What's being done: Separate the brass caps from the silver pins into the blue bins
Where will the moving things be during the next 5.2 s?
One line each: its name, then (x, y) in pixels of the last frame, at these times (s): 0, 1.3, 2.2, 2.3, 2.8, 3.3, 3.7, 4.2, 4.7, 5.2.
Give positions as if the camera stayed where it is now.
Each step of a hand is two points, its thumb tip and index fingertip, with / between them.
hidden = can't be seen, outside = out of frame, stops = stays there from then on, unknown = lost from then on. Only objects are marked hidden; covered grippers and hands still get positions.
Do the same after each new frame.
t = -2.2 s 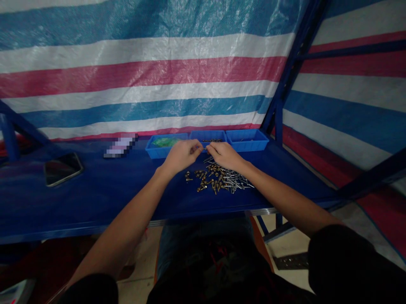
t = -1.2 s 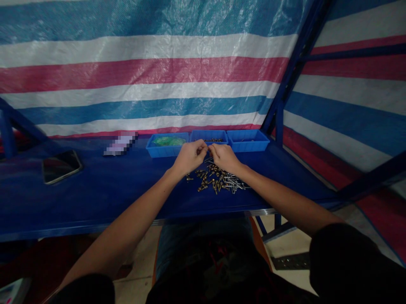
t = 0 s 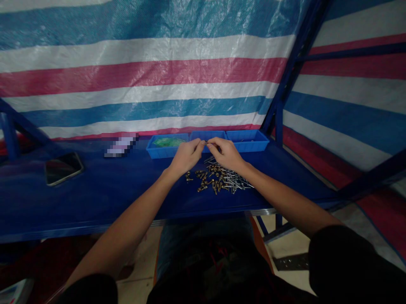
left hand: (205, 142)/(201, 155) (208, 170)/(213, 168) (209, 152)/(211, 149) (206, 145)/(207, 143) (205, 141)/(206, 144) (205, 145)/(210, 151) (209, 148)/(210, 155) (208, 148)/(208, 156) (204, 149)/(205, 158) (205, 146)/(200, 158)
right hand: (207, 146)/(205, 147) (217, 139)/(215, 134) (211, 142)/(208, 139) (210, 144)/(207, 138) (208, 145)/(206, 144) (209, 147)/(206, 145) stops

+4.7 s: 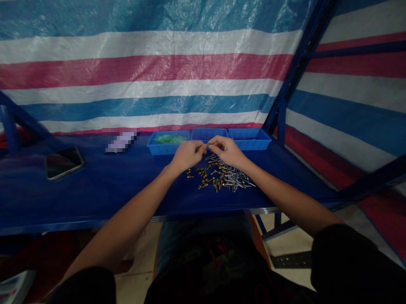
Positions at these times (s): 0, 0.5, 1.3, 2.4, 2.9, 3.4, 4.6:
small brass-capped pin: hidden hidden hidden (208, 144) (215, 132) hidden hidden
left hand: (206, 146)/(206, 155) (206, 143)/(201, 155) (213, 162)/(215, 164) (205, 142)/(205, 146) (211, 154)/(212, 155) (209, 164)/(211, 165) (207, 139)/(206, 145)
right hand: (208, 146)/(207, 147) (208, 145)/(207, 146) (220, 133)/(220, 128) (209, 147)/(208, 146) (218, 134)/(216, 133) (212, 142)/(212, 138) (206, 147)/(206, 142)

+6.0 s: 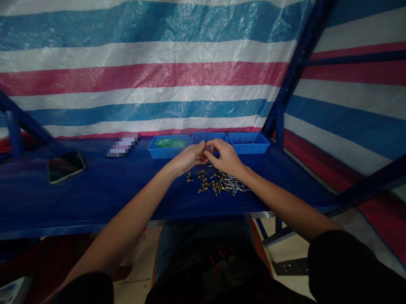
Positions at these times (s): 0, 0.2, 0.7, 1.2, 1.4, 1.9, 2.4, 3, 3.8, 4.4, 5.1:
left hand: (207, 140)/(212, 152) (208, 141)/(212, 154) (206, 158)/(206, 161) (206, 168)/(207, 170) (207, 156)/(205, 160) (208, 144)/(208, 149) (209, 145)/(209, 146) (211, 148)/(211, 145) (209, 147)/(209, 145) (207, 153)/(205, 141) (206, 150)/(207, 153)
right hand: (206, 152)/(205, 150) (206, 153)/(204, 154) (215, 140)/(212, 136) (208, 150)/(206, 145) (208, 152)/(206, 149) (209, 144)/(213, 149) (209, 145)/(210, 148) (213, 146)/(210, 151) (212, 151)/(207, 149) (208, 152)/(202, 151) (211, 149)/(208, 146)

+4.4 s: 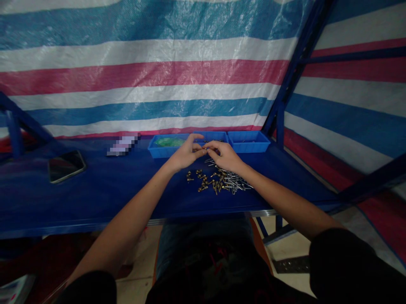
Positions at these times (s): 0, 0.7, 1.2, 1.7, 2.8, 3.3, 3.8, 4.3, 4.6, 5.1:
small brass-capped pin: (205, 149) (207, 146) (230, 124) hidden hidden hidden hidden hidden hidden hidden
left hand: (207, 152)/(205, 140) (206, 149)/(207, 152) (201, 154)/(204, 151) (202, 169)/(201, 169) (202, 151)/(201, 156) (202, 152)/(202, 151) (203, 147)/(201, 157) stops
right hand: (208, 151)/(202, 150) (211, 148)/(208, 145) (228, 128)/(228, 124) (206, 152)/(204, 153) (208, 154)/(208, 156) (209, 153)/(209, 155) stops

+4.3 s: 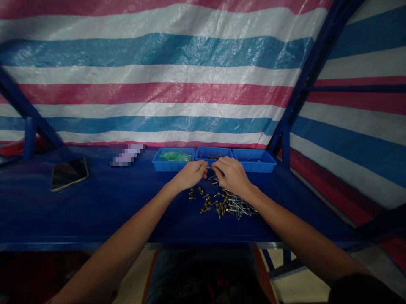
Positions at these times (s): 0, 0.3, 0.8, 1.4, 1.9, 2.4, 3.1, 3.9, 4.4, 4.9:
small brass-capped pin: hidden hidden hidden hidden hidden (208, 168) (211, 167) (209, 163) (211, 161) (213, 161)
left hand: (208, 162)/(206, 176) (208, 163)/(207, 176) (209, 163)/(207, 174) (201, 187)/(204, 185) (200, 177)/(205, 178) (206, 169)/(208, 167) (207, 169)/(210, 167) (207, 165)/(209, 163) (211, 163)/(211, 162) (212, 165)/(213, 161)
right hand: (214, 168)/(213, 171) (214, 168)/(213, 172) (214, 167)/(213, 172) (226, 151)/(226, 153) (212, 169)/(210, 169) (211, 170)/(211, 173) (213, 167)/(213, 171) (212, 165)/(210, 165) (213, 163)/(212, 165) (214, 163)/(215, 169)

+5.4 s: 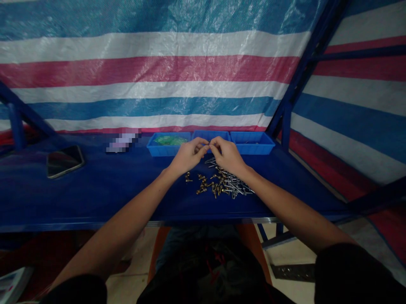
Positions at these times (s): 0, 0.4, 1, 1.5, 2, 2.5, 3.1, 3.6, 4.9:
silver pin: hidden hidden hidden (205, 157) (207, 151) (208, 147) (253, 124) hidden hidden
silver pin: hidden hidden hidden hidden hidden hidden hidden (202, 157) (207, 149)
left hand: (208, 147)/(209, 146) (206, 145)/(207, 148) (205, 161)/(208, 161) (200, 158)/(201, 161) (204, 152)/(202, 154) (204, 148)/(203, 154) (204, 164)/(205, 163) (195, 159)/(196, 161) (202, 153)/(202, 155)
right hand: (210, 146)/(209, 148) (210, 147)/(208, 146) (220, 138)/(220, 133) (210, 154)/(208, 152) (210, 151)/(212, 155) (211, 148)/(212, 151) (251, 124)/(251, 124) (210, 153)/(208, 149) (212, 149)/(213, 153)

